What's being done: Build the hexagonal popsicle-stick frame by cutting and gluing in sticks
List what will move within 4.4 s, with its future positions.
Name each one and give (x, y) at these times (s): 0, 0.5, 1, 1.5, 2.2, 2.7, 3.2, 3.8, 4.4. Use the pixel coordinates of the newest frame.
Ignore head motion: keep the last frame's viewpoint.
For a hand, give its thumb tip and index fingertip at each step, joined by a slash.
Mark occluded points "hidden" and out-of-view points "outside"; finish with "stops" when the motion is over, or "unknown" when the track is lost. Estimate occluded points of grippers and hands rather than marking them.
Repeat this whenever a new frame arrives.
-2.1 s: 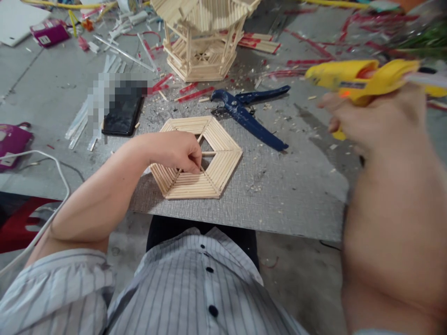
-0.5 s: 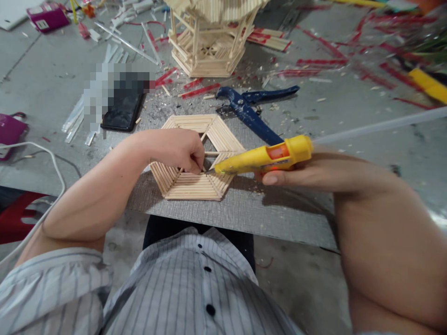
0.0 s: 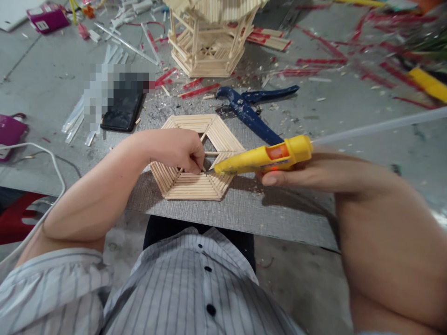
yellow hot glue gun: (271, 156) (271, 156) (271, 156) (271, 156) (341, 107) (444, 85) (446, 71) outside outside
right hand: (258, 185)/(255, 178) (257, 185)/(247, 178) (257, 186)/(241, 174) (258, 185)/(242, 175) (330, 133)/(297, 133) outside/(422, 68) unknown

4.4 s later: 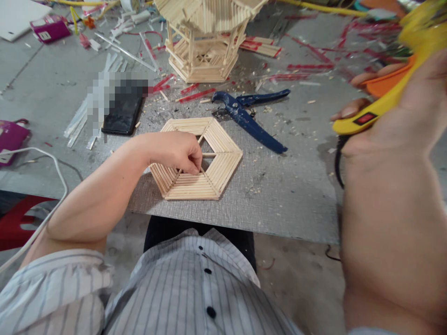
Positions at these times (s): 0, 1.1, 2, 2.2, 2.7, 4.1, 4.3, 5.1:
yellow hot glue gun: (418, 61) (396, 77) (352, 99) (344, 104) (357, 96) stops
blue ratchet cutter: (239, 108) (239, 108) (239, 108) (239, 108) (235, 102) (241, 97) stops
hexagonal stick frame: (196, 157) (192, 156) (188, 156) stops
short wooden stick: (202, 170) (194, 162) (194, 162) (194, 162) (194, 162) hidden hidden hidden
left hand: (195, 173)/(196, 176) (183, 132)/(184, 134) (177, 115)/(177, 117) (176, 109)/(175, 113) (174, 112)/(172, 119) (137, 90)/(142, 93) unknown
right hand: outside/(389, 76) (391, 72)/(361, 89) (325, 102)/(349, 108) (329, 97)/(347, 106) (246, 105)/(242, 103) (162, 99)/(167, 102) (160, 96)/(164, 98) (204, 113)/(201, 118)

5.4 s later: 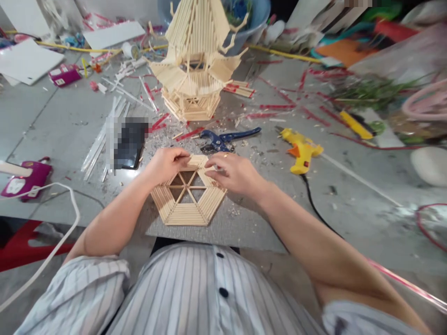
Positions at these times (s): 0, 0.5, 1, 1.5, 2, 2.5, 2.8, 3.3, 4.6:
short wooden stick: (187, 157) (199, 185) stops
left hand: (188, 161)/(190, 163) (199, 187)/(195, 193) (202, 187)/(194, 197) (200, 188)/(196, 196) (198, 188)/(191, 197) stops
right hand: (205, 172)/(203, 170) (213, 213)/(202, 176) (211, 212)/(203, 174) (207, 212)/(203, 175) stops

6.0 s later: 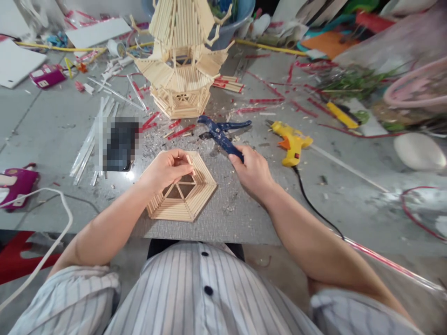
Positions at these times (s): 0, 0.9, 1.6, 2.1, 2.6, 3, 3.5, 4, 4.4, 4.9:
blue ratchet cutter: (219, 132) (248, 129) (262, 130) (217, 159) (211, 162) stops
short wooden stick: (191, 166) (192, 163) (201, 181) (195, 160) (194, 164) stops
left hand: (194, 169)/(188, 166) (194, 166)/(193, 167) (204, 180)/(200, 183) (193, 164)/(193, 164) (191, 165)/(195, 168) (189, 166)/(197, 166) (191, 166)/(197, 167) (191, 166)/(195, 169) (190, 167)/(194, 170) (192, 167)/(191, 175)
right hand: (231, 156)/(230, 151) (233, 166)/(236, 167) (234, 176)/(217, 152) (228, 173)/(224, 145) (224, 177)/(217, 152) (222, 177)/(216, 156) (222, 177)/(217, 157) (221, 178)/(216, 157) (223, 178)/(217, 159) (222, 179)/(218, 161)

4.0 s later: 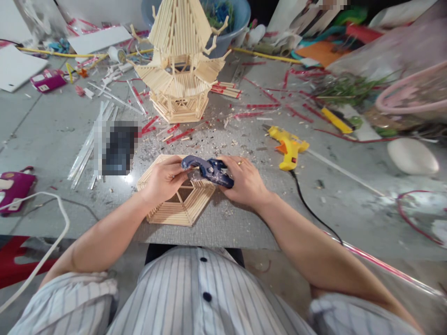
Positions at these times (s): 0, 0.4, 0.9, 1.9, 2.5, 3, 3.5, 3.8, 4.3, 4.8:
right hand: (220, 182)/(215, 161) (221, 182)/(216, 163) (220, 183)/(217, 165) (221, 185)/(218, 167) (222, 186)/(219, 168) (220, 185)/(219, 171) (222, 180)/(219, 157) (220, 182)/(216, 160) (220, 183)/(217, 162) (221, 183)/(218, 168)

